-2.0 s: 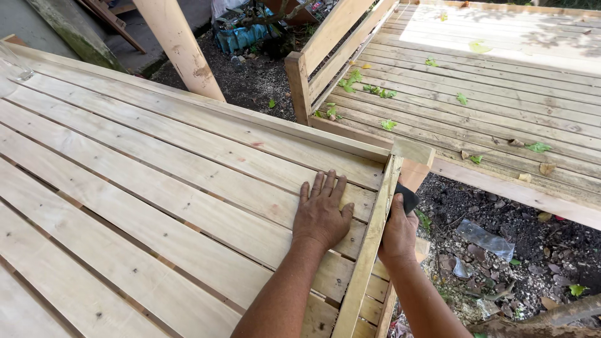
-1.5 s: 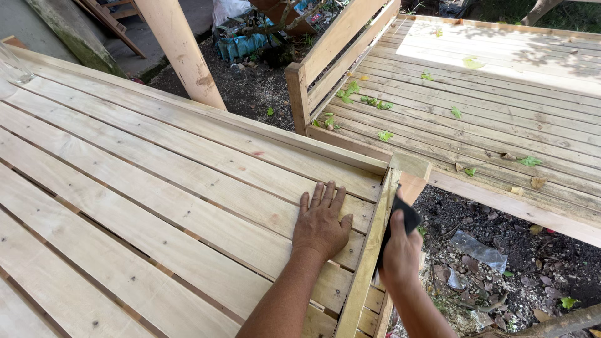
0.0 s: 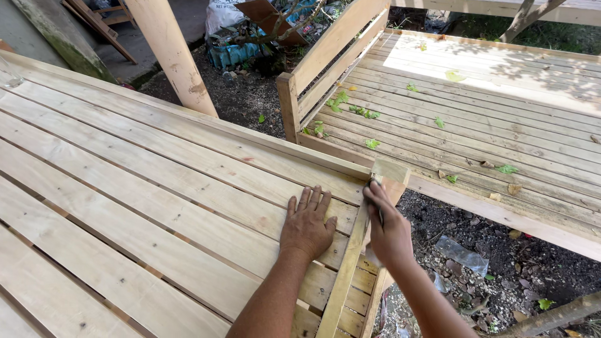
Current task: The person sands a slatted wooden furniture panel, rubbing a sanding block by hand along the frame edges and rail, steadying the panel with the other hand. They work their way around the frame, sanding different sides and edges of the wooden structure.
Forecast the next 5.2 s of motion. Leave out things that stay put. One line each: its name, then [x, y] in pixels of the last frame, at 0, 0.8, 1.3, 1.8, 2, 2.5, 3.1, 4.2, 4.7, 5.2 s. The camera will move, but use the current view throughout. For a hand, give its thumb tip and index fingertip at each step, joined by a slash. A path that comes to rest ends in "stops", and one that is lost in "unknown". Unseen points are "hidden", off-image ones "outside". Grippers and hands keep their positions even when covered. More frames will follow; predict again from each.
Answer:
dark gray sandpaper sheet: [377, 208] [401, 225] [382, 272] [376, 285] [386, 234] [353, 237] [360, 265] [379, 217] [373, 208] [386, 260]
left hand: [334, 217]/[326, 190] [332, 216]/[326, 190] [318, 212]/[318, 194] [314, 261]/[308, 235] [313, 259]/[308, 235] [313, 259]/[309, 232] [323, 251]/[313, 223] [323, 254]/[313, 223] [324, 252]/[313, 222] [324, 248]/[315, 220]
right hand: [369, 209]/[363, 193] [356, 220]/[348, 203] [343, 282]/[330, 261] [337, 290]/[325, 269] [347, 231]/[340, 216] [345, 244]/[337, 227] [354, 252]/[354, 228] [374, 212]/[364, 215] [369, 204]/[369, 199] [350, 260]/[338, 243]

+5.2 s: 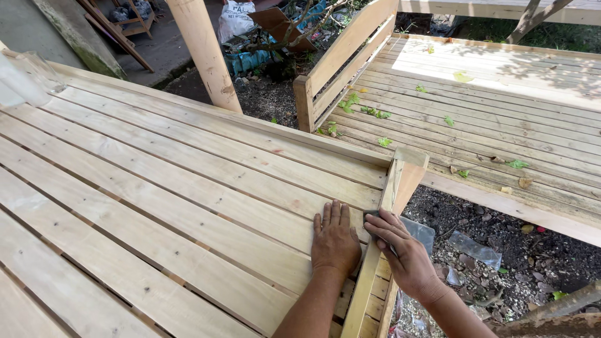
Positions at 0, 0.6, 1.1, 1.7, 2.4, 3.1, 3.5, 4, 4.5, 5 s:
dark gray sandpaper sheet: [411, 233] [393, 255] [376, 270] [365, 280] [382, 232] [404, 204] [353, 325] [381, 255] [391, 196] [393, 191]
left hand: [352, 227]/[343, 203] [318, 254]/[312, 233] [260, 317]/[249, 289] outside/[242, 310] outside/[241, 328] outside/[238, 325] outside/[237, 325] outside/[237, 322] outside/[238, 325] [277, 332]/[265, 309]
right hand: [379, 234]/[366, 220] [354, 272]/[341, 259] [338, 299]/[324, 285] [330, 315]/[315, 304] [343, 255]/[328, 247] [361, 219]/[347, 212] outside [334, 285]/[319, 272] [353, 215]/[338, 208] [357, 208]/[344, 201]

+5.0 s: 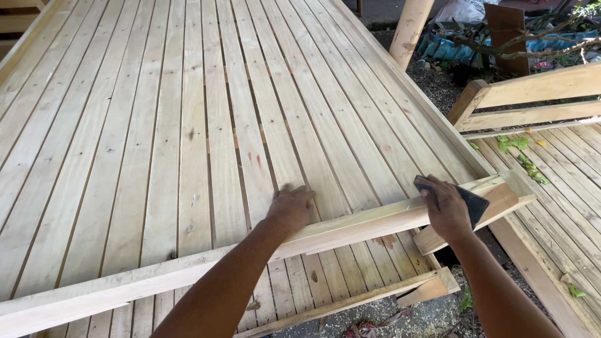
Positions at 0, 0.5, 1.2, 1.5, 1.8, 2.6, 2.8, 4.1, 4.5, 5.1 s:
dark gray sandpaper sheet: [466, 202] [514, 195] [514, 195] [514, 195] [514, 195] [411, 219] [400, 220] [326, 242] [297, 250] [319, 252]
left hand: [309, 206]/[313, 193] [408, 211]/[413, 207] [408, 200]/[411, 200] [405, 210]/[407, 209] [406, 214]/[405, 211] [343, 171]/[343, 165] [319, 181]/[318, 178] [148, 231]/[149, 231] [148, 229]/[147, 232] [150, 233]/[146, 240]
right hand: [424, 190]/[419, 181] [471, 170]/[473, 175] [470, 170]/[471, 175] [469, 168]/[470, 170] [470, 169]/[472, 174] [365, 208]/[367, 195] [359, 216]/[356, 204] [279, 228]/[277, 216] [253, 244]/[248, 228] [273, 236]/[271, 223]

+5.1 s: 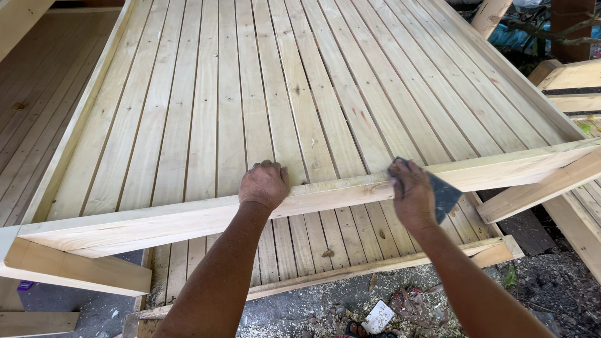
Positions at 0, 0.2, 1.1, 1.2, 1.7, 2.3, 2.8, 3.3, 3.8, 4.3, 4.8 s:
dark gray sandpaper sheet: [437, 192] [388, 196] [425, 190] [393, 194] [404, 189] [453, 183] [497, 178] [467, 180] [432, 184] [422, 189] [400, 195]
left hand: [284, 169]/[275, 176] [284, 169]/[274, 181] [306, 169]/[296, 180] [305, 170]/[295, 183] [305, 170]/[293, 184] [304, 171]/[291, 186] [303, 170]/[289, 183] [302, 170]/[291, 187] [274, 173]/[263, 186] [240, 178]/[232, 192] [244, 177]/[237, 190]
right hand: [390, 179]/[387, 168] [346, 195]/[341, 181] [381, 181]/[377, 171] [356, 192]/[351, 180] [369, 188]/[361, 177] [410, 172]/[404, 162] [454, 160]/[454, 148] [418, 168]/[414, 158] [389, 179]/[383, 163] [377, 178]/[373, 167] [356, 185]/[352, 170]

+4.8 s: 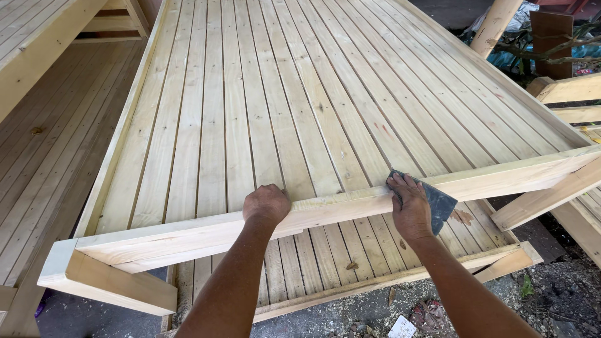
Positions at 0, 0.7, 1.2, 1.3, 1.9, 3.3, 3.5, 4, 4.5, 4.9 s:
dark gray sandpaper sheet: [434, 202] [373, 208] [380, 204] [421, 198] [470, 192] [375, 203] [369, 207] [352, 207] [345, 214] [361, 209]
left hand: [283, 189]/[274, 203] [283, 189]/[274, 202] [281, 188]/[272, 202] [279, 189]/[271, 203] [277, 189]/[269, 205] [201, 201]/[193, 213] [190, 203]/[181, 216] stops
right hand: [389, 194]/[384, 180] [335, 208]/[330, 196] [344, 210]/[337, 195] [380, 195]/[373, 183] [426, 177]/[423, 168] [335, 204]/[328, 191] [327, 204]/[320, 192] [315, 210]/[309, 195] [312, 214]/[306, 199] [321, 207]/[315, 193]

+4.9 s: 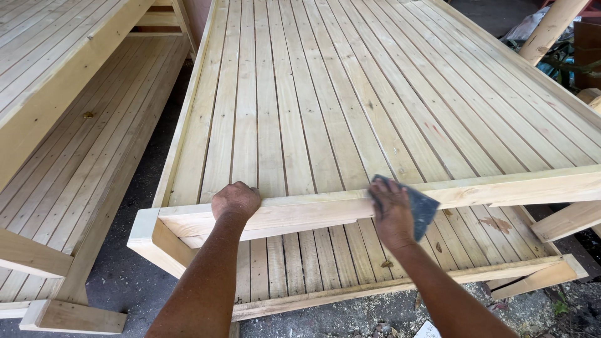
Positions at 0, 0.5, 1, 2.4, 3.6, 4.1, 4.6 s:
dark gray sandpaper sheet: [416, 206] [430, 203] [431, 203] [399, 204] [325, 209] [297, 213] [305, 207]
left hand: [251, 188]/[242, 203] [252, 188]/[243, 204] [251, 187]/[243, 204] [251, 188]/[244, 204] [209, 191]/[201, 209] [194, 192]/[190, 200] [193, 193]/[190, 200]
right hand: [374, 201]/[369, 187] [387, 195]/[382, 184] [389, 191]/[387, 179] [356, 200]/[351, 187] [288, 215]/[283, 202] [261, 215]/[257, 204] [268, 210]/[265, 199]

